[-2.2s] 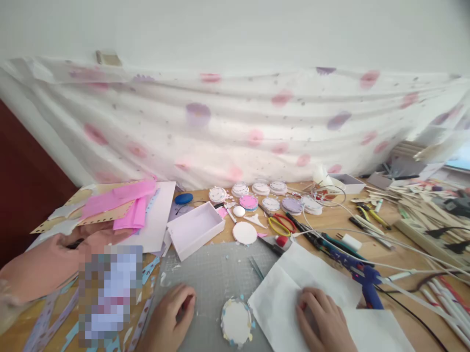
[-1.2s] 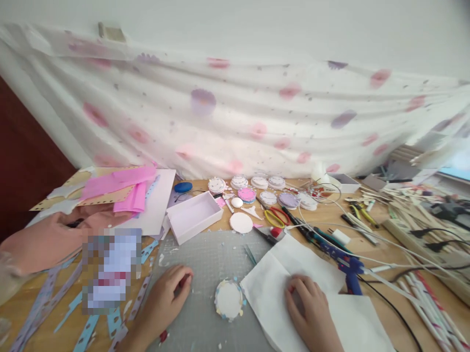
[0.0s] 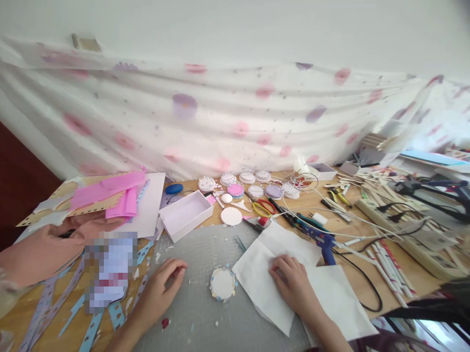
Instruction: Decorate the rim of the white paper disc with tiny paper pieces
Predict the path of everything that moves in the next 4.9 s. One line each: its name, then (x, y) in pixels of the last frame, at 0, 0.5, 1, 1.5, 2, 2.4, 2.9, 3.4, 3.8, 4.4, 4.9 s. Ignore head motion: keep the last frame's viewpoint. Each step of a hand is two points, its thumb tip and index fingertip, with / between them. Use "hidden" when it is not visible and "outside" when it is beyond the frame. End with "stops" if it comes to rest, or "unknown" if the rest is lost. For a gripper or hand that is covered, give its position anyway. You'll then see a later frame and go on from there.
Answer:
left hand: (184, 270)/(187, 270) (199, 265)/(206, 259) (217, 275)/(220, 263) (217, 263)/(217, 269) (218, 263)/(218, 269) (218, 263)/(218, 270) (217, 262)/(216, 272) stops
right hand: (273, 269)/(273, 272) (285, 260)/(284, 264) (249, 250)/(252, 256) (225, 271)/(227, 271) (225, 269)/(227, 272) (225, 269)/(226, 272) (224, 266)/(226, 270) (225, 267)/(227, 272) (224, 267)/(228, 271) (223, 264)/(228, 270) (224, 261)/(229, 269)

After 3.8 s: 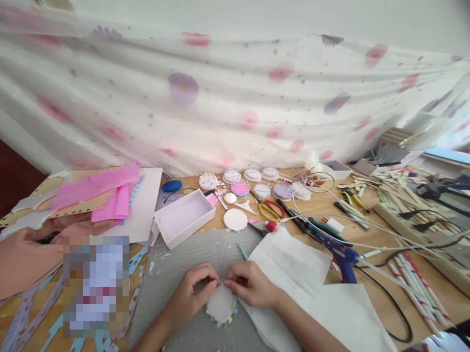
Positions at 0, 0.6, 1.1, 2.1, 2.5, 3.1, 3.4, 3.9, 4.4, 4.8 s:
white paper disc with decorated rim: (221, 304) (221, 301) (220, 296) (220, 296) (221, 297) (222, 295) (219, 293) stops
black smartphone: (98, 286) (98, 286) (98, 286) (98, 286) (98, 286) (98, 286) (98, 286) (104, 276) (101, 268) (99, 275)
left hand: (217, 280)/(218, 290) (215, 276)/(217, 290) (216, 278)/(216, 292) (215, 278)/(215, 293) (216, 277)/(215, 291) (216, 276)/(215, 290) (197, 264)/(201, 255) (127, 256)/(91, 260) (119, 256)/(89, 245) (152, 258)/(149, 245)

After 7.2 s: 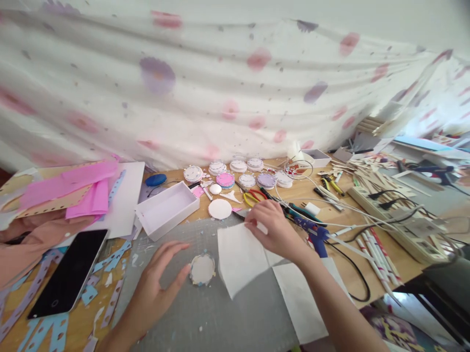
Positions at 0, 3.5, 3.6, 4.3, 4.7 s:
white tissue sheet: (242, 256) (94, 186) stops
teal tweezers: (226, 236) (226, 236) (226, 236) (214, 224) (213, 223)
left hand: (187, 265)/(190, 247) (91, 202)/(91, 200) (94, 208)/(93, 204) unknown
right hand: (250, 223)/(249, 227) (245, 278)/(234, 264) (245, 275)/(234, 261) (222, 236)/(213, 229) (222, 236)/(212, 230)

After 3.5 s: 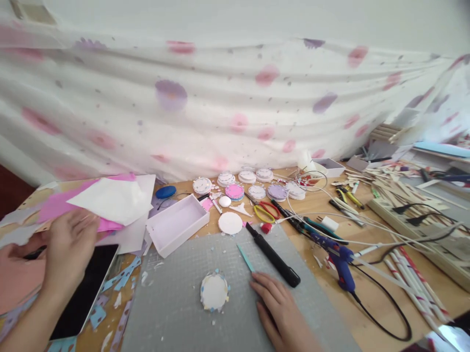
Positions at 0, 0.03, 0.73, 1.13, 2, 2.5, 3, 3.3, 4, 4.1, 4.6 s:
white paper disc with decorated rim: (214, 292) (214, 292) (215, 295) (215, 296) (219, 310) (218, 310) (218, 310) (218, 310) (219, 313) stops
teal tweezers: (245, 259) (245, 259) (229, 249) (228, 248) (227, 253) (227, 254) (227, 254) (227, 254) (228, 254) (228, 253) (240, 238)
right hand: (262, 304)/(248, 287) (261, 300)/(249, 283) (234, 253)/(224, 245) (234, 254)/(224, 247) (231, 261)/(224, 257) (231, 261)/(224, 259) (231, 261)/(225, 259) (231, 261)/(224, 259) (230, 259)/(224, 259) (231, 258)/(223, 256) (241, 243)/(233, 237)

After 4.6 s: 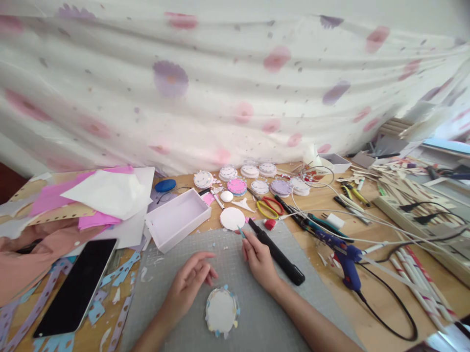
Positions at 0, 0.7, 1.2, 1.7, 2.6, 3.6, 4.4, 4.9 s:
teal tweezers: (243, 235) (246, 229) (246, 229) (242, 231) (239, 236) (258, 246) (241, 235) (241, 232)
shallow lilac box of paper pieces: (178, 219) (179, 219) (183, 234) (183, 234) (184, 235) (184, 235) (185, 236) (185, 228)
left hand: (208, 265)/(215, 257) (183, 237)/(182, 234) (184, 260)/(184, 256) (193, 262)/(187, 257) (196, 266)/(189, 257) (196, 265)/(189, 256) (195, 268)/(190, 257) (195, 265)/(188, 241)
right hand: (245, 240)/(235, 233) (246, 235)/(238, 230) (247, 235)/(241, 231) (243, 237)/(238, 232) (240, 241)/(236, 237) (255, 234)/(258, 253) (244, 239)/(253, 254) (244, 238)/(251, 255)

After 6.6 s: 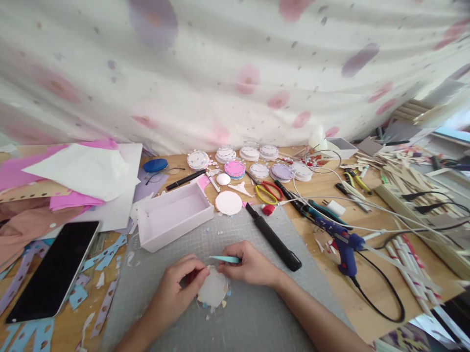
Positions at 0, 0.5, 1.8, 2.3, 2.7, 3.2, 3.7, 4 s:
white tissue sheet: (81, 171) (81, 171) (81, 171) (81, 171) (81, 171) (80, 169) (59, 164) (180, 266)
white tissue sheet: hidden hidden hidden hidden hidden hidden (96, 121) (227, 297)
teal tweezers: (226, 259) (234, 219) (218, 230) (226, 227) (253, 229) (235, 251) (229, 250) (229, 250)
shallow lilac box of paper pieces: (175, 215) (175, 215) (174, 226) (174, 226) (171, 222) (172, 218) (172, 218) hidden
left hand: (207, 269)/(205, 284) (191, 260)/(200, 245) (189, 260)/(182, 250) (186, 259)/(180, 250) (184, 249)/(178, 240) (108, 199)/(106, 189) outside (128, 216)/(133, 203)
right hand: (219, 268)/(231, 274) (239, 226)/(239, 226) (217, 234)/(213, 233) (222, 229)/(218, 228) (251, 229)/(250, 227) (247, 265)/(226, 261) (250, 254)/(240, 239) (222, 302)/(210, 272)

